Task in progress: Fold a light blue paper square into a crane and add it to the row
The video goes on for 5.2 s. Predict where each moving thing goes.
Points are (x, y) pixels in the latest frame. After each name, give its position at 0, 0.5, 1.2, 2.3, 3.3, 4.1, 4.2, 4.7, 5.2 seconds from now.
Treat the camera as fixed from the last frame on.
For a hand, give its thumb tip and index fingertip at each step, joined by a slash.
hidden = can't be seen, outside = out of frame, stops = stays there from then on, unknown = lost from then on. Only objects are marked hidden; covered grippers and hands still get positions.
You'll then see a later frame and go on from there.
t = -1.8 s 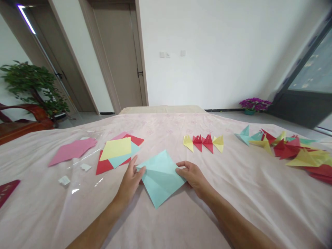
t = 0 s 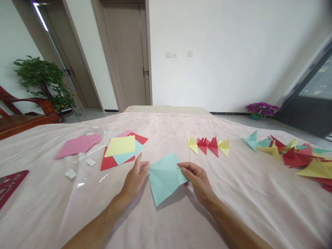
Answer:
light blue origami paper: (166, 178) (166, 175) (159, 176) (159, 175) (161, 173) (161, 173) (163, 173) (161, 176) (161, 176)
right hand: (181, 168)/(178, 167) (179, 172)/(177, 170) (174, 176)/(172, 176) (172, 180)/(170, 176) (177, 178)/(171, 175) (177, 180)/(172, 175) (178, 178)/(173, 173) (186, 183)/(173, 179) (186, 184)/(171, 178)

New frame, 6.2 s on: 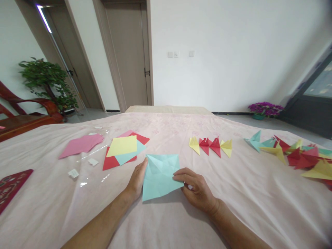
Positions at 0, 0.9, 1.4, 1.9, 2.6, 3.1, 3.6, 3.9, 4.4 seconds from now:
light blue origami paper: (162, 177) (162, 177) (162, 177) (162, 177) (167, 181) (170, 183) (177, 172) (176, 178) (175, 182)
left hand: (149, 159)/(157, 164) (151, 160)/(158, 166) (152, 161)/(159, 163) (152, 161)/(159, 163) (163, 170)/(168, 174) (172, 177)/(179, 175) (158, 165)/(164, 161) (166, 180)/(167, 169) (164, 175)/(161, 176)
right hand: (188, 187)/(173, 180) (188, 188)/(173, 180) (188, 188)/(173, 180) (187, 188)/(172, 180) (180, 177)/(175, 176) (178, 175)/(174, 169) (186, 164)/(187, 169) (182, 167)/(184, 173) (178, 173)/(180, 176)

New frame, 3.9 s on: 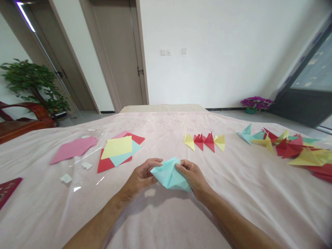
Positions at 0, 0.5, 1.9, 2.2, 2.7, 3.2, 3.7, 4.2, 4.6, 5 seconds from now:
light blue origami paper: (171, 175) (169, 180) (170, 179) (171, 179) (170, 179) (170, 178) (171, 183) (172, 177) (173, 178) (173, 181)
left hand: (160, 178)/(161, 167) (158, 173)/(155, 174) (168, 191)/(163, 183) (168, 190)/(167, 179) (163, 185)/(166, 170) (163, 185)/(160, 186) (167, 188)/(161, 186) (163, 176)/(154, 169) (168, 183)/(160, 174) (167, 182)/(164, 179)
right hand: (175, 164)/(179, 169) (172, 170)/(175, 173) (174, 169)/(174, 172) (174, 170)/(173, 172) (174, 169)/(173, 172) (173, 170)/(174, 173) (173, 172)/(173, 173) (175, 167)/(177, 170) stops

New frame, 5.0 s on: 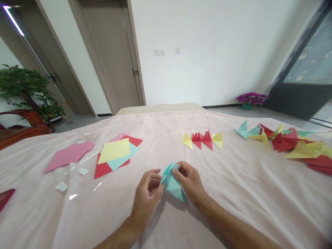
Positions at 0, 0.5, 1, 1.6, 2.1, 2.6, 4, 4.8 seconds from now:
light blue origami paper: (172, 183) (170, 179) (161, 168) (165, 167) (165, 168) (163, 167) (164, 166) (159, 162)
left hand: (165, 184)/(162, 181) (162, 176)/(160, 181) (156, 170)/(154, 175) (160, 172)/(164, 174) (164, 174)/(168, 175) (163, 173)/(165, 169) (162, 175)/(161, 174) (160, 170)/(160, 173)
right hand: (172, 170)/(175, 173) (173, 167)/(172, 165) (168, 183)/(163, 177) (169, 174)/(167, 169) (169, 175)/(169, 164) (169, 172)/(173, 156) (169, 167)/(173, 156) (170, 171)/(171, 165)

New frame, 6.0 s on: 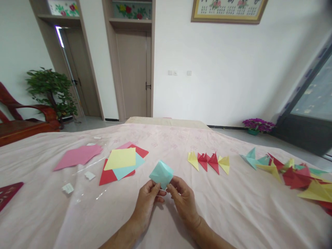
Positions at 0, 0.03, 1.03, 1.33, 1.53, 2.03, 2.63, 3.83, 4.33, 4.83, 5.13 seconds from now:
light blue origami paper: (162, 174) (162, 175) (166, 173) (166, 173) (165, 173) (161, 171) (163, 173) (168, 181) (170, 183) stops
left hand: (162, 183)/(164, 185) (162, 183)/(164, 185) (161, 182)/(155, 176) (159, 180)/(155, 175) (162, 182)/(159, 179) (161, 179)/(161, 178) (163, 181)/(164, 178) (165, 183)/(165, 181) stops
right hand: (168, 183)/(167, 179) (168, 182)/(168, 178) (169, 180)/(170, 182) (169, 181)/(170, 183) (169, 182)/(170, 183) (168, 189)/(166, 183) (172, 187)/(171, 177) (177, 186)/(175, 188) (174, 182)/(176, 187) (176, 181)/(174, 180) (177, 179)/(175, 172)

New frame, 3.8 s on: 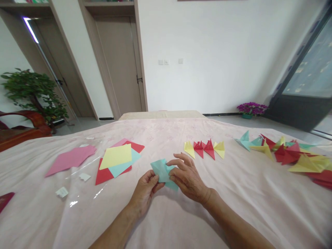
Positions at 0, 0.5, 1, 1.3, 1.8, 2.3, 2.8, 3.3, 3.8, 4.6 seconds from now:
right hand: (172, 176)/(171, 179) (169, 173)/(171, 177) (171, 172)/(169, 171) (173, 169)/(170, 163) (172, 171)/(169, 163) (172, 171)/(173, 172) (169, 175)/(167, 171) (169, 177)/(165, 175) (171, 178)/(168, 179) (167, 179)/(169, 179)

